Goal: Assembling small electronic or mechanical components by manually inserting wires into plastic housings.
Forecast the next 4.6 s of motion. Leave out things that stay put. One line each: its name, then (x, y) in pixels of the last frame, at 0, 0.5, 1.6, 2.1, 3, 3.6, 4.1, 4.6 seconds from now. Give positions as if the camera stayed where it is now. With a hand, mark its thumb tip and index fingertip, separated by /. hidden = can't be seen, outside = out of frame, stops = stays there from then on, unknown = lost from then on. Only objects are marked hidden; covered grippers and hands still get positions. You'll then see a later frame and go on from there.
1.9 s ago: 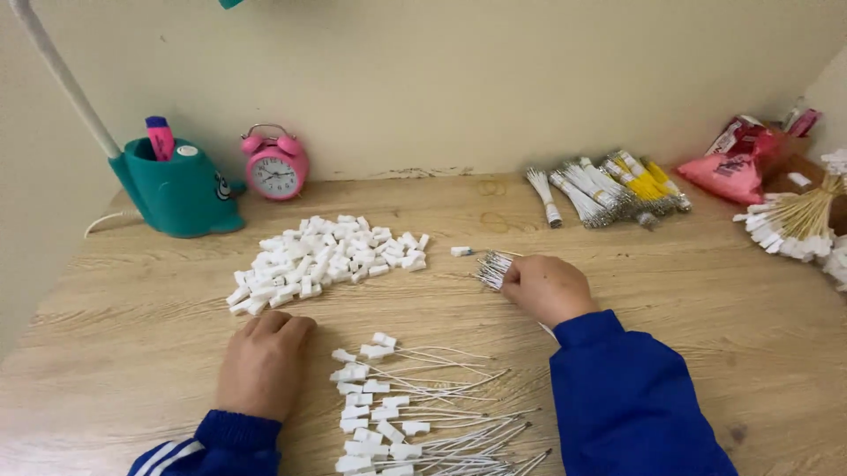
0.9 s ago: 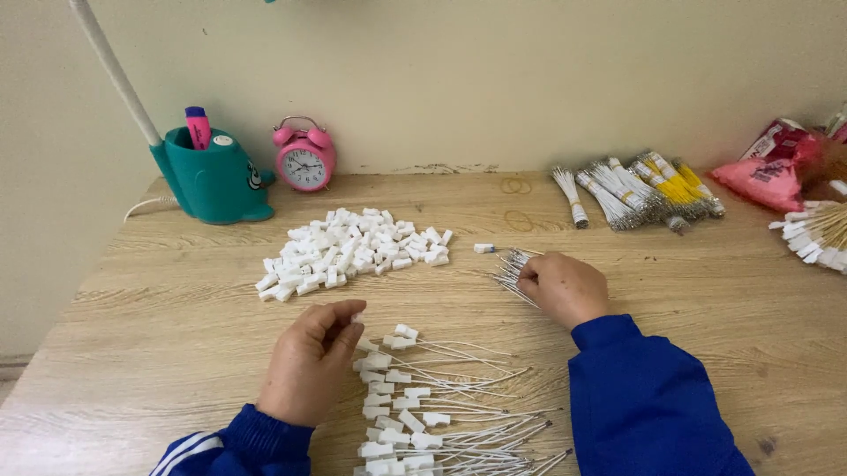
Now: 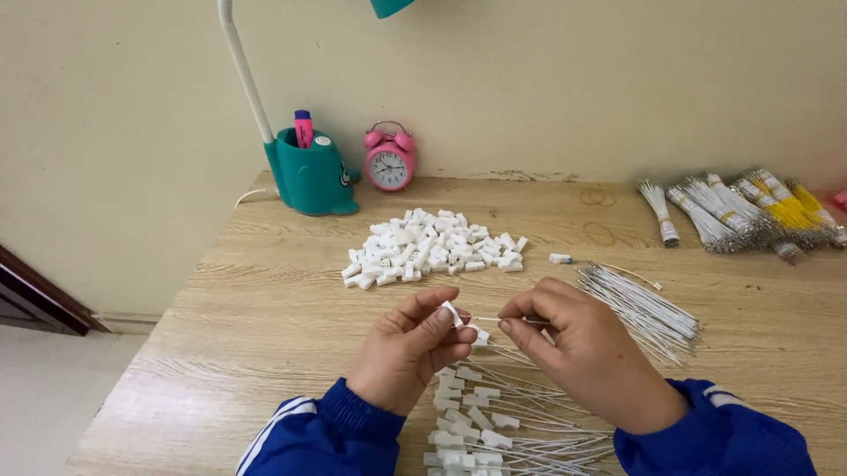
small white plastic housing: (451, 313) (460, 317) (460, 315) (468, 321) (466, 334) stops
left hand: (449, 315)/(454, 295) (447, 309)/(449, 308) (445, 312)/(449, 309) (458, 318)/(456, 316) (444, 315)/(442, 299) (363, 304)/(356, 275) (370, 301)/(371, 295) (386, 296)/(373, 270)
right hand: (505, 325)/(506, 329) (507, 321)/(507, 330) (514, 317)/(518, 327) (505, 326)/(507, 334) (493, 333)/(499, 341) (608, 308)/(614, 309) (610, 304)/(613, 305) (606, 303)/(616, 311)

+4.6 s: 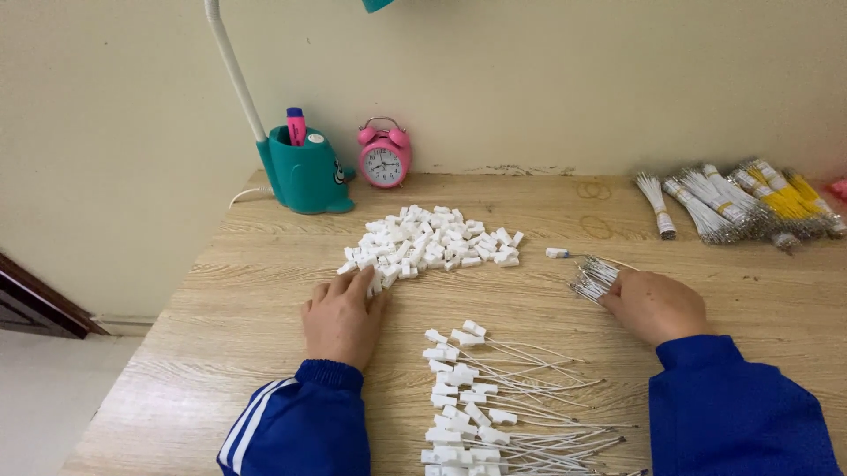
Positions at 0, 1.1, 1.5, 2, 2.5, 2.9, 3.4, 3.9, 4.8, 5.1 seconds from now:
small white plastic housing: hidden (394, 283) (408, 286) (440, 303) (454, 308) (457, 306) (462, 308) (464, 310) (478, 324) (477, 326)
thin white wire with metal tips: hidden hidden hidden (550, 301) (528, 317) (528, 315) (531, 316) (532, 319) (534, 324) (530, 328)
left hand: (384, 294)/(370, 268) (390, 292)/(402, 268) (405, 286)/(417, 284) (433, 300)/(445, 286) (441, 304)/(440, 296) (445, 306)/(454, 289) (451, 310)/(457, 294) (454, 313)/(460, 297) (468, 326)/(474, 312) (467, 328)/(473, 312)
right hand: (607, 297)/(617, 305) (623, 267)/(621, 282) (621, 270)/(624, 286) (545, 302)/(547, 318) (520, 324)/(521, 335) (522, 320)/(525, 330) (518, 321)/(521, 331) (516, 325)/(520, 335) (510, 328)/(513, 334) (504, 332)/(510, 334)

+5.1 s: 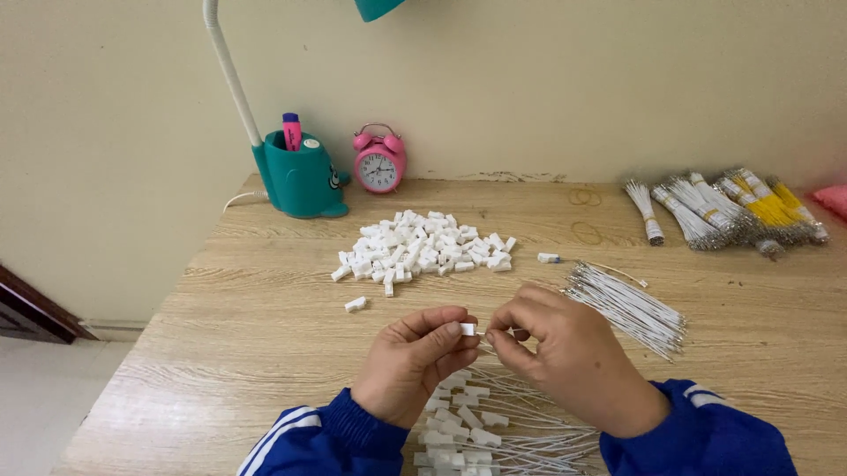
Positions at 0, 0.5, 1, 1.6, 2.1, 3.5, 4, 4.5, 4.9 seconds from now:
small white plastic housing: hidden hidden hidden hidden hidden (408, 303) (423, 308) (429, 311) (435, 309)
left hand: (457, 331)/(463, 315) (453, 325)/(458, 312) (454, 327)/(458, 316) (449, 326)/(452, 313) (453, 329)/(456, 316) (410, 315)/(417, 288) (428, 321)/(431, 296) (435, 322)/(432, 303) (429, 306)/(427, 295)
right hand: (493, 334)/(498, 337) (487, 336)/(492, 337) (487, 336)/(486, 344) (478, 336)/(477, 342) (483, 337)/(477, 343) (594, 302)/(596, 313) (589, 313)/(590, 313) (581, 305)/(585, 320) (534, 301)/(523, 285)

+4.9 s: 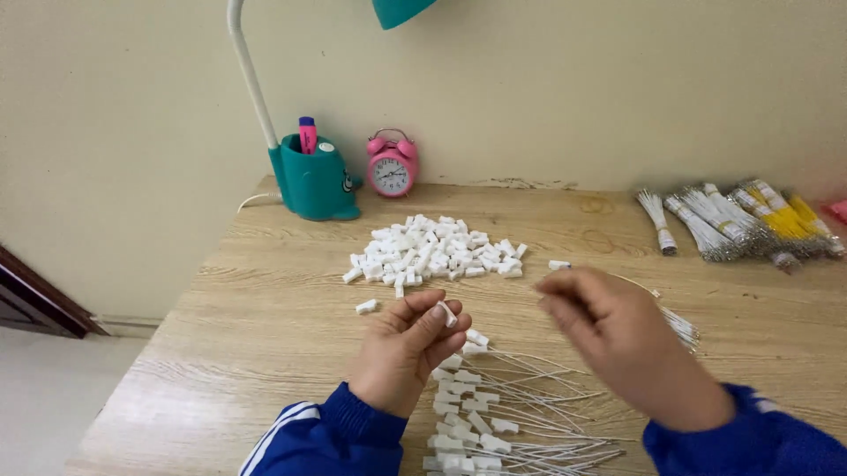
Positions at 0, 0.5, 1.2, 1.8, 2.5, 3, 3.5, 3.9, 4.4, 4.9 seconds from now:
small white plastic housing: (447, 313) (455, 315) (462, 318) (465, 321) (466, 321) (468, 322) (471, 324) (474, 325) (476, 328) hidden
left hand: (442, 310)/(440, 299) (447, 314)/(439, 303) (451, 318)/(445, 308) (455, 322)/(445, 312) (456, 322)/(446, 314) (455, 325)/(452, 313) (458, 326)/(454, 315) (461, 328)/(457, 318) (465, 327)/(459, 321) (379, 302)/(382, 280)
right hand: (548, 307)/(537, 292) (508, 336)/(507, 343) (506, 330)/(507, 341) (510, 333)/(511, 345) (510, 336)/(515, 346) (516, 332)/(520, 344) (508, 338)/(512, 345) (506, 333)/(507, 343) (503, 338)/(497, 344) (481, 359)/(491, 366)

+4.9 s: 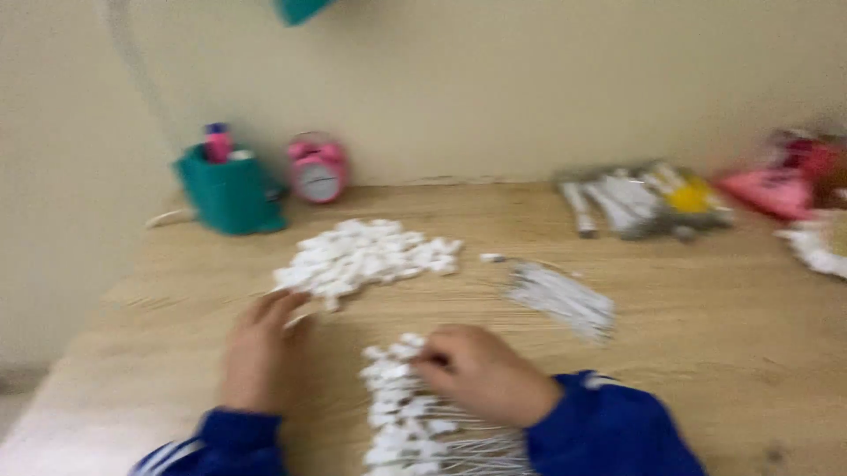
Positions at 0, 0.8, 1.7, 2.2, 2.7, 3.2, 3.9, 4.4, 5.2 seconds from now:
small white plastic housing: (298, 321) (313, 311) (386, 328) (389, 328) (398, 331) (405, 334) (408, 338) (411, 339) hidden
left hand: (306, 321)/(307, 298) (311, 321)/(324, 295) (374, 328)/(377, 311) (380, 330)/(386, 314) (388, 333)/(390, 317) (393, 337)/(395, 321) (400, 339)/(398, 326) (402, 342)/(398, 329) (284, 313)/(286, 301)
right hand: (414, 367)/(425, 372) (527, 299)/(532, 309) (445, 337)/(445, 344) (436, 335)/(443, 351) (434, 339)/(442, 349) (433, 340)/(440, 343) (429, 341)/(433, 345) (424, 340)/(433, 346) (518, 301)/(525, 298)

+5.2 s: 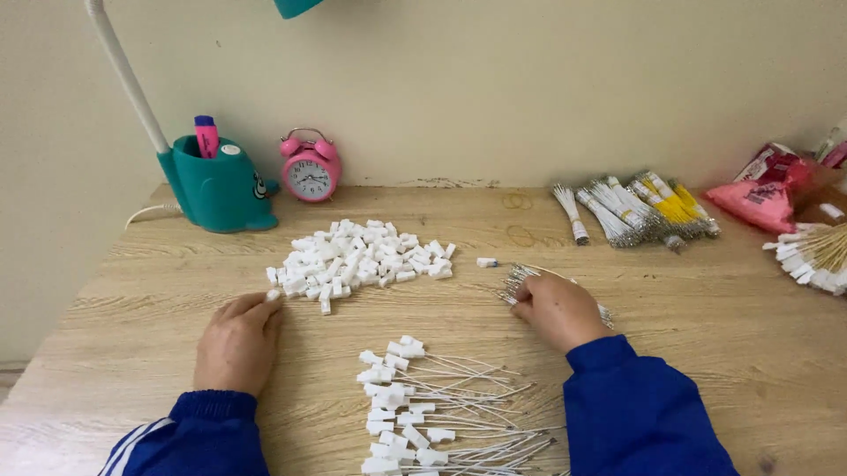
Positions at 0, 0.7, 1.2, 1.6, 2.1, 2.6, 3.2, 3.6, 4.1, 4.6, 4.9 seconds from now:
small white plastic housing: (274, 294) (373, 331) (366, 333) (372, 335) (385, 345) (393, 348) (401, 350) (406, 353) (409, 353) hidden hidden
thin white wire with metal tips: hidden hidden hidden hidden (458, 332) (459, 348) (460, 352) (456, 354) (457, 355) hidden hidden
left hand: (278, 313)/(280, 300) (372, 338)/(382, 316) (371, 342)/(370, 308) (377, 343)/(379, 318) (386, 340)/(383, 324) (381, 333)/(385, 341) (390, 337)/(393, 344) (394, 339)/(398, 347) (402, 346)/(398, 350) (328, 317)/(327, 287) (340, 297)/(323, 276)
right hand: (516, 309)/(522, 306) (528, 301)/(531, 312) (522, 298)/(520, 292) (531, 291)/(530, 295) (457, 339)/(457, 340) (443, 352)/(447, 357) (441, 353)/(445, 357) (436, 354)/(443, 360) (433, 356)/(437, 359) (480, 320)/(477, 311) (553, 292)/(552, 290)

